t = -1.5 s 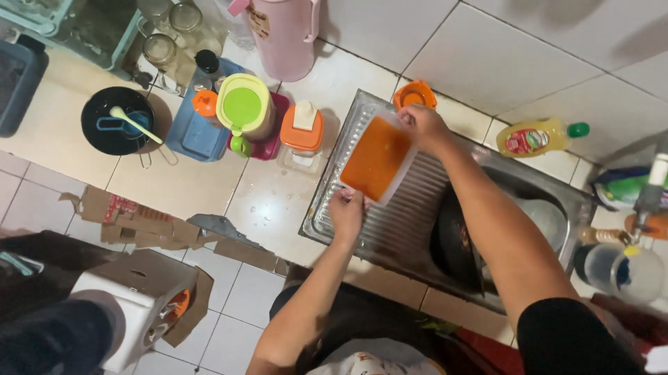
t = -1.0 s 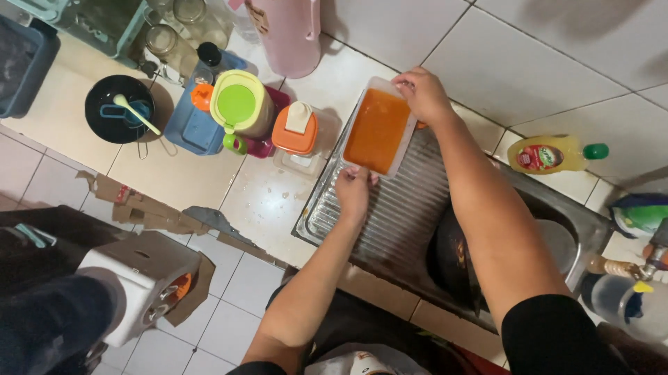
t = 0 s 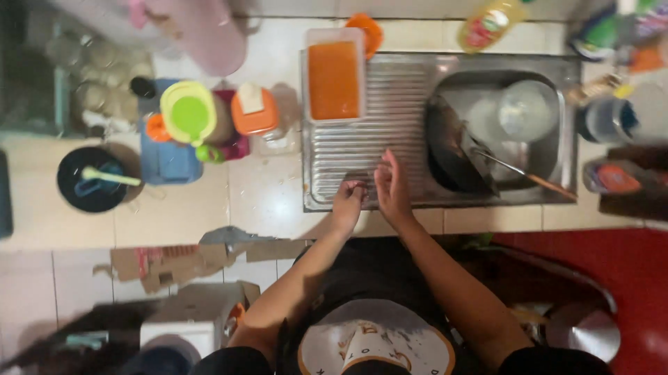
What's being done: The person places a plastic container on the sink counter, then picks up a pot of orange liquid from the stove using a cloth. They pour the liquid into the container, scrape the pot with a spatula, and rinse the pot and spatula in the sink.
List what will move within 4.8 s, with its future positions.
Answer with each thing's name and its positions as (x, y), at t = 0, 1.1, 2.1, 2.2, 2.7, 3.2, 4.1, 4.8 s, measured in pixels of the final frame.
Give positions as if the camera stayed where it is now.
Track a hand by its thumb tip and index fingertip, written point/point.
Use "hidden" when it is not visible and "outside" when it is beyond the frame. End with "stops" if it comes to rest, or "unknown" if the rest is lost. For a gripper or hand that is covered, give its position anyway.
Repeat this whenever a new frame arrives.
metal wok: (457, 146) (549, 124) (545, 126) (547, 125) (552, 123) (564, 104) (576, 106) (564, 112)
metal spatula with wooden handle: (511, 169) (511, 169) (511, 169) (511, 169) (511, 169) (509, 154) (497, 142) (501, 152)
left hand: (360, 187)/(363, 185) (472, 116)/(457, 128) (468, 122)/(457, 124) (469, 123)/(457, 123) (478, 110)/(460, 120) (494, 94)/(483, 102) (501, 105)/(492, 116) (493, 120)/(486, 130)
right hand: (378, 175)/(390, 152) (511, 94)/(496, 97) (504, 115)/(502, 119) (514, 109)/(504, 115) (531, 134)/(520, 134) (542, 185)/(542, 180) (512, 176)/(515, 174) (517, 178)/(517, 177)

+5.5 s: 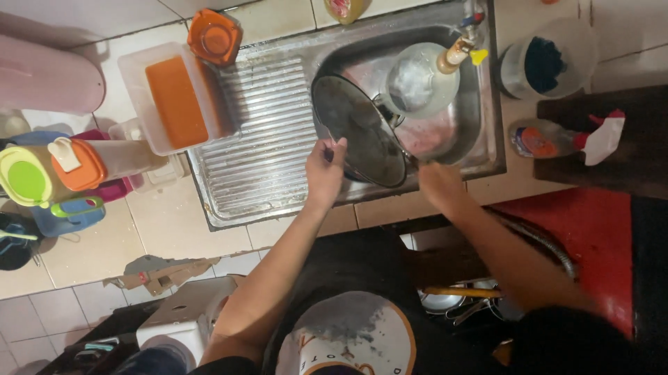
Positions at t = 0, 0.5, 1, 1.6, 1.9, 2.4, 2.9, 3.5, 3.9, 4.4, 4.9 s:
metal wok: (359, 130) (359, 134) (361, 132) (361, 133) (358, 133) (331, 134) (303, 110) (303, 110) (297, 103) (305, 126) (300, 162)
metal spatula with wooden handle: (397, 146) (391, 143) (376, 158) (392, 138) (420, 170) (400, 142) (379, 148) (377, 169) (370, 171) (352, 139) (372, 166)
left hand: (342, 142)/(339, 153) (337, 141)/(340, 152) (337, 139)/(341, 150) (336, 139)/(339, 149) (336, 139)/(339, 149) (302, 126)/(306, 141) (256, 179)/(267, 185) (257, 181)/(268, 181) (253, 174)/(265, 175) (251, 186)/(261, 191) (257, 193)/(265, 205)
right hand: (420, 174)/(424, 188) (415, 173)/(417, 167) (403, 187)/(402, 181) (410, 167)/(415, 172) (444, 193)/(447, 191) (425, 173)/(427, 162) (415, 182)/(415, 166) (420, 197)/(413, 178) (404, 194)/(405, 181) (379, 181)/(384, 168) (399, 200)/(407, 190)

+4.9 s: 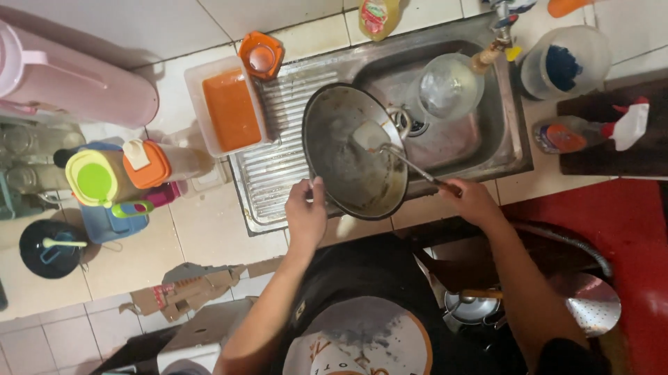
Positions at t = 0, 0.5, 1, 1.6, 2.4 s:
metal wok: (354, 151) (394, 144) (407, 132) (409, 125) (394, 127)
metal spatula with wooden handle: (409, 164) (412, 165) (431, 153) (432, 133) (432, 133)
round clear plastic bowl: (451, 86) (451, 86) (451, 86) (443, 89) (419, 61)
left hand: (315, 181)/(320, 193) (375, 159)/(372, 176) (394, 142)/(391, 161) (401, 140)/(370, 144) (401, 149)/(371, 141)
right hand: (441, 190)/(445, 183) (439, 197)/(444, 190) (454, 162)/(459, 168) (451, 117)/(451, 112) (429, 91)/(432, 73)

